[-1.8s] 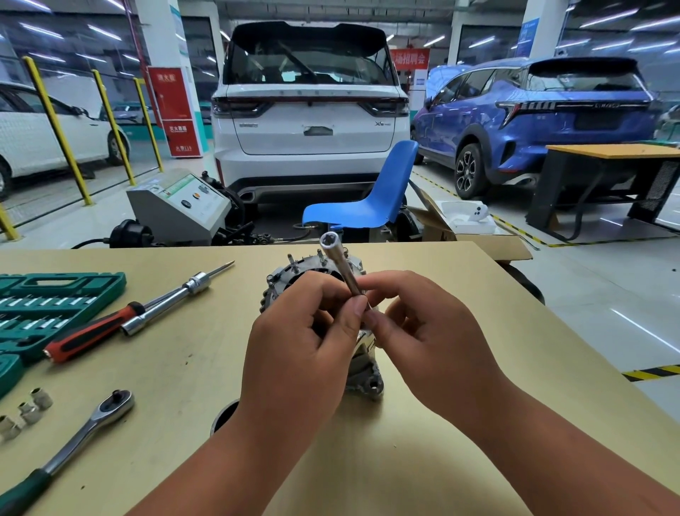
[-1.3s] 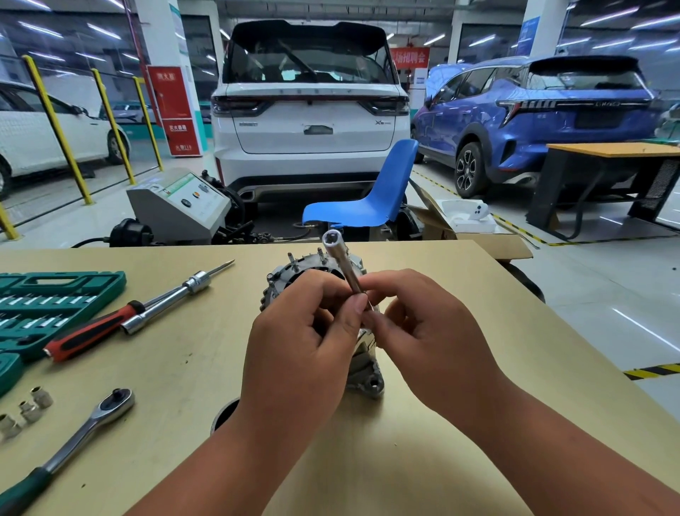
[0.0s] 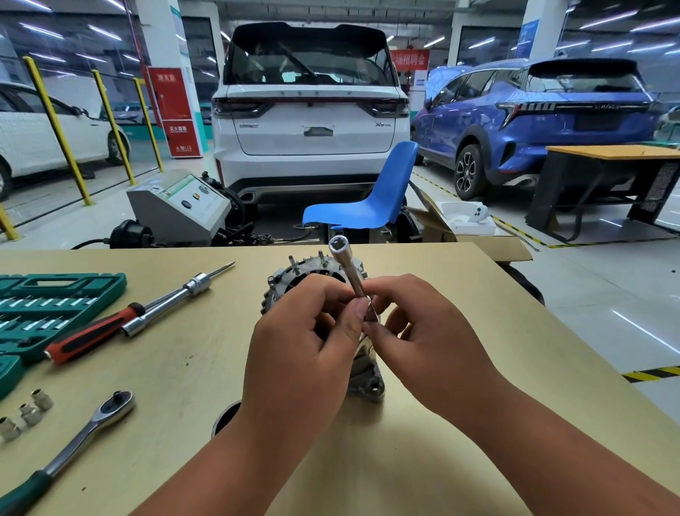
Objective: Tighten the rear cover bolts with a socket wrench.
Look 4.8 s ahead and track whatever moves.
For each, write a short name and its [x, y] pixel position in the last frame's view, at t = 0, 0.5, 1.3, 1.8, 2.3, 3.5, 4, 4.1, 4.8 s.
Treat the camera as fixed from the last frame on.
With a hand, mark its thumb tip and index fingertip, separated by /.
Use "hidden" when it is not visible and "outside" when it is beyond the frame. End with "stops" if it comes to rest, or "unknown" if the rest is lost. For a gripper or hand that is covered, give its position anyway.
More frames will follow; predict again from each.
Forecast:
right hand: [365, 323]/[351, 288] [367, 325]/[353, 289] [364, 322]/[351, 305] [366, 322]/[351, 307] [366, 323]/[352, 308] [361, 320]/[363, 310] [365, 315]/[357, 297] stops

